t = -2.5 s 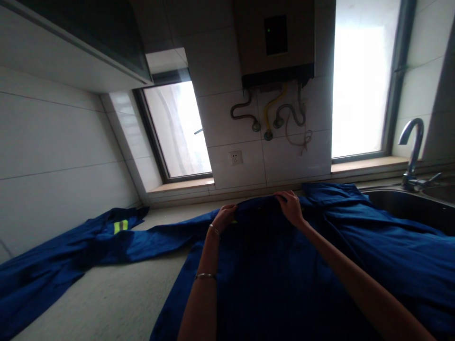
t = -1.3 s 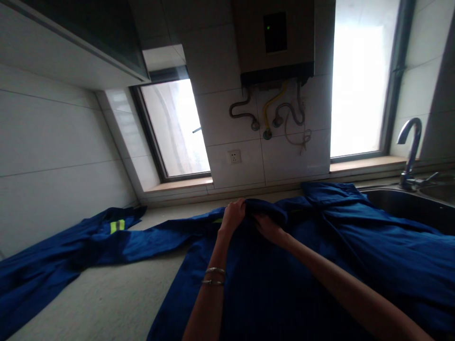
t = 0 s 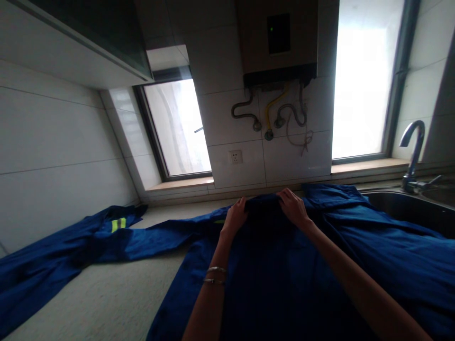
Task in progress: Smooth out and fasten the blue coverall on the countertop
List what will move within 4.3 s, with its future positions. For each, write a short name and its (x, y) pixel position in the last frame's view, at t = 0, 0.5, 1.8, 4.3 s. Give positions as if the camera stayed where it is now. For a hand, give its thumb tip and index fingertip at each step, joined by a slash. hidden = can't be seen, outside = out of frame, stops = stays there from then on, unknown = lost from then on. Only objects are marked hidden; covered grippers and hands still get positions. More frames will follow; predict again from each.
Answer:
blue coverall with reflective stripes: (259, 270) (258, 270) (259, 268) (256, 243)
left hand: (245, 211)/(248, 202) (252, 210)/(256, 199) (247, 212)/(244, 205) (260, 207)/(257, 201)

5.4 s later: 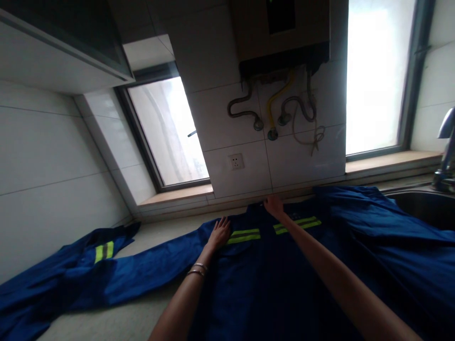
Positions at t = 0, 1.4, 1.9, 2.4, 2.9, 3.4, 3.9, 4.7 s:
left hand: (229, 230)/(231, 221) (230, 231)/(228, 224) (231, 231)/(228, 223) (230, 231)/(229, 221) (252, 225)/(256, 224) (250, 227)/(251, 222) (255, 228)/(255, 221) (253, 228)/(256, 228)
right hand: (267, 201)/(268, 201) (236, 221)/(242, 215) (288, 212)/(287, 208) unknown

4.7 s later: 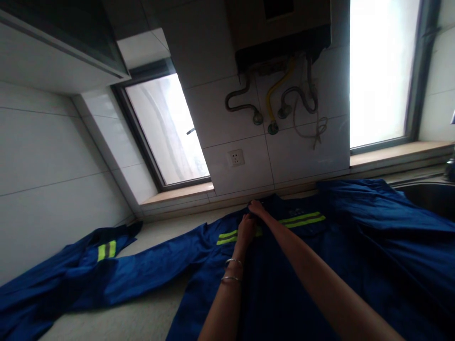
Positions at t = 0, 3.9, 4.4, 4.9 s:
blue coverall with reflective stripes: (264, 269) (268, 283) (270, 271) (271, 267)
left hand: (255, 224)/(258, 224) (166, 234)/(167, 225) (258, 206)/(256, 203) (257, 205)/(251, 202)
right hand: (250, 206)/(251, 206) (275, 215)/(279, 208) stops

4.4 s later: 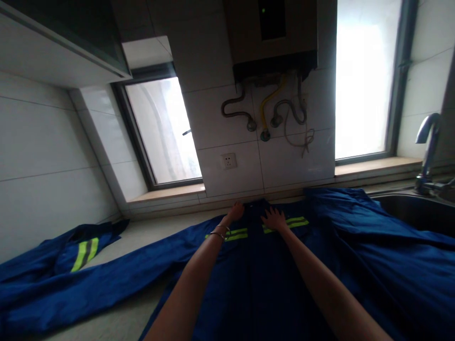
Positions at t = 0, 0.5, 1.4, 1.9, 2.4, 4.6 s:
blue coverall with reflective stripes: (252, 273) (253, 269) (251, 277) (253, 285) (252, 292) (254, 310)
left hand: (245, 208)/(244, 206) (245, 208)/(240, 205) (242, 237)/(245, 232) (237, 239)/(237, 232) unknown
right hand: (261, 217)/(266, 210) (261, 217)/(265, 210) (265, 212)/(267, 211) (280, 211)/(277, 207) (269, 241)/(274, 229) (270, 240)/(275, 230)

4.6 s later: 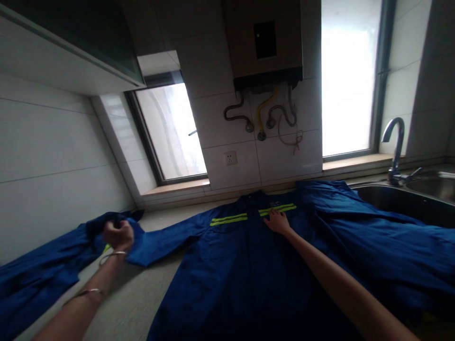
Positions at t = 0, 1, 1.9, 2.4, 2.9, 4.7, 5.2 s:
left hand: (126, 218)/(121, 217) (228, 230)/(234, 219) (242, 223)/(246, 215) (251, 235)/(257, 229) (254, 235)/(259, 229) unknown
right hand: (265, 219)/(269, 212) (265, 218)/(269, 212) (254, 212)/(253, 218) (257, 216)/(259, 220) (257, 218)/(260, 221) (259, 213)/(258, 216) (256, 215)/(256, 218)

